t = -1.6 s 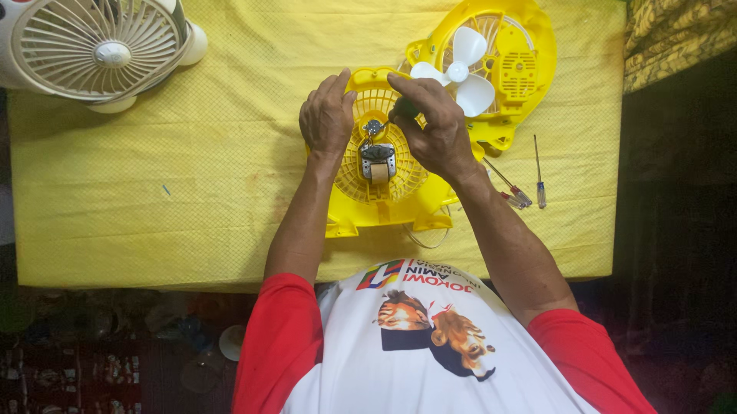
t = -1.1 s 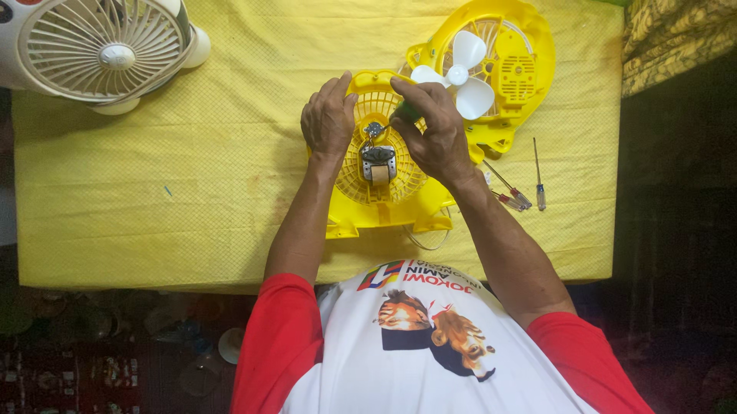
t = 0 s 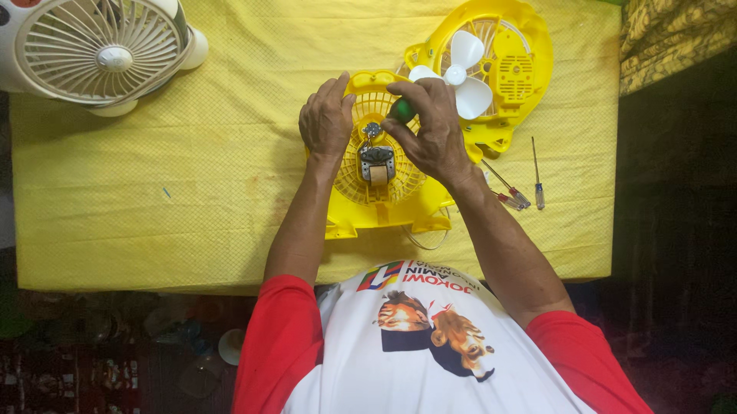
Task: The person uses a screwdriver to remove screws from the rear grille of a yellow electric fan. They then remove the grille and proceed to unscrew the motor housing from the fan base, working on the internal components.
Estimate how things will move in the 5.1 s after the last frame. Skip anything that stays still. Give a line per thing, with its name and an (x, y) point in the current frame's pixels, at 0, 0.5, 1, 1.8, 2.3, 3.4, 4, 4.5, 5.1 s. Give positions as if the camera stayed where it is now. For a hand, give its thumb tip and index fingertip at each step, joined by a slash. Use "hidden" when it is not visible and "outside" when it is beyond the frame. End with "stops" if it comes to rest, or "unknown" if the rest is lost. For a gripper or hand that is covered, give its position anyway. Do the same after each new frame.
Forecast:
left hand: (352, 100)/(343, 75) (352, 99)/(342, 75) (352, 100)/(342, 75) (354, 99)/(344, 75) (351, 100)/(343, 76) (352, 100)/(342, 76) (352, 99)/(342, 75) (357, 100)/(358, 77) (371, 122)/(377, 95)
right hand: (388, 123)/(395, 89) (395, 123)/(394, 84) (403, 118)/(397, 87) (397, 124)/(396, 83) (403, 119)/(397, 87) (391, 129)/(397, 84) (392, 128)/(398, 86) (402, 121)/(405, 88) (409, 119)/(411, 81)

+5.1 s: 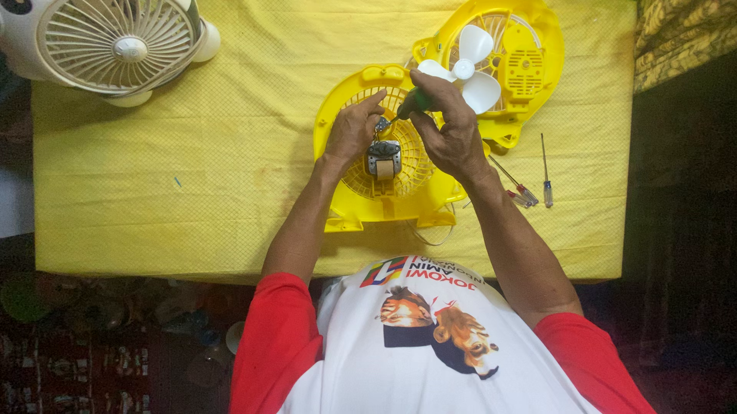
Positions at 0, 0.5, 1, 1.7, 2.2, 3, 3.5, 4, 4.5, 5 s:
green-handled screwdriver: (409, 106) (411, 107) (412, 109) (412, 107) (411, 108) (415, 107) (415, 106) (420, 106) (430, 107) (431, 107)
left hand: (376, 118)/(383, 90) (374, 118)/(382, 92) (379, 120)/(389, 96) (381, 120)/(391, 96) (379, 121)/(388, 96) (381, 123)/(387, 106) (382, 124)/(388, 104) stops
right hand: (412, 114)/(414, 74) (415, 116)/(411, 77) (418, 115)/(418, 83) (418, 114)/(420, 79) (418, 117)/(414, 81) (417, 114)/(420, 74) (417, 115)/(419, 76) (421, 113)/(428, 79) (430, 114)/(442, 79) (432, 116)/(443, 80)

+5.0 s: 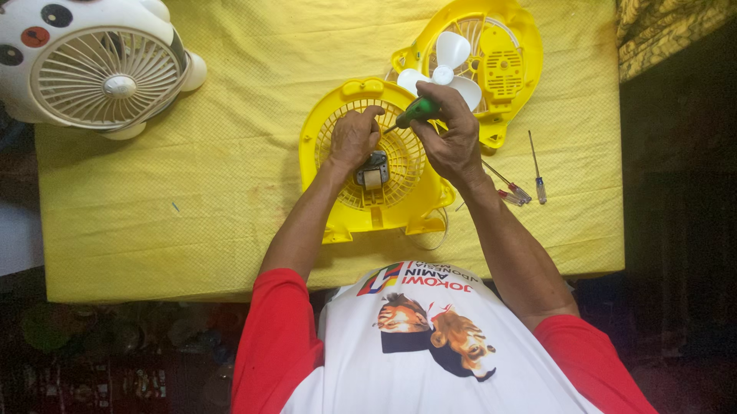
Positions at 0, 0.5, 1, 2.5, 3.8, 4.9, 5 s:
green-handled screwdriver: (411, 114) (415, 114) (463, 121) (575, 181) (370, 111) stops
left hand: (377, 132)/(381, 113) (376, 130)/(379, 109) (396, 134)/(388, 106) (467, 186)/(468, 155) (353, 144)/(355, 130) (357, 146)/(354, 119) (357, 147)/(355, 118)
right hand: (414, 122)/(419, 87) (418, 123)/(425, 87) (462, 127)/(486, 90) (574, 178)/(602, 152) (374, 117)/(381, 79) (363, 117)/(372, 78) (357, 116)/(368, 76)

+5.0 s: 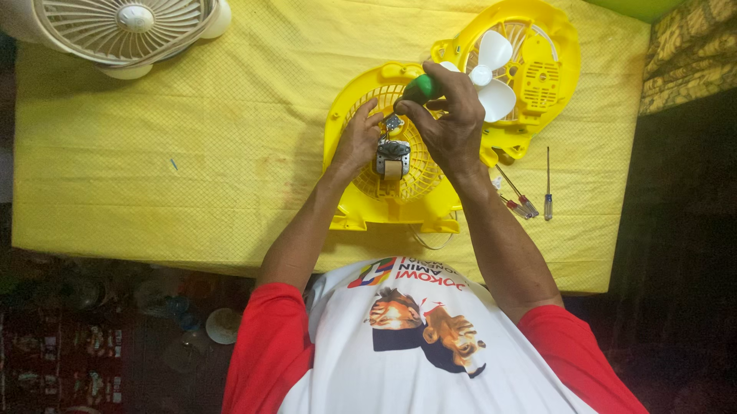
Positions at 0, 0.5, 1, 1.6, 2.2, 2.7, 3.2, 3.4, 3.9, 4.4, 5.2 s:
left hand: (374, 131)/(376, 100) (375, 132)/(377, 99) (375, 131)/(375, 101) (375, 133)/(375, 100) (376, 132)/(376, 101) (378, 132)/(377, 101) (377, 133)/(377, 101) (378, 132)/(376, 102) (381, 127)/(389, 101) (393, 118)/(398, 109) (364, 102)/(363, 73)

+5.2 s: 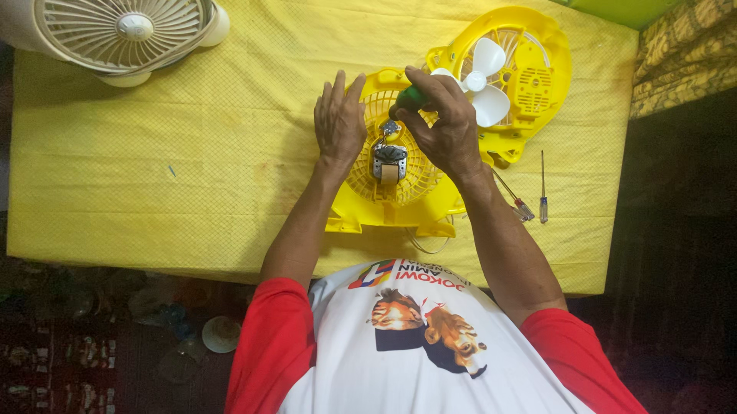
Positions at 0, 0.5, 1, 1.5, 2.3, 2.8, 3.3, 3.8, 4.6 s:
left hand: (361, 106)/(360, 77) (368, 119)/(387, 110) (373, 125)/(382, 101) (369, 133)/(367, 109) (373, 132)/(371, 108) (372, 133)/(375, 108) (372, 129)/(379, 112) (372, 133)/(373, 105) (371, 134)/(375, 106)
right hand: (399, 111)/(408, 68) (409, 113)/(415, 69) (424, 105)/(433, 66) (421, 109)/(432, 68) (412, 113)/(427, 73) (397, 113)/(415, 68) (406, 110)/(415, 73) (411, 107)/(421, 67) (397, 114)/(419, 74)

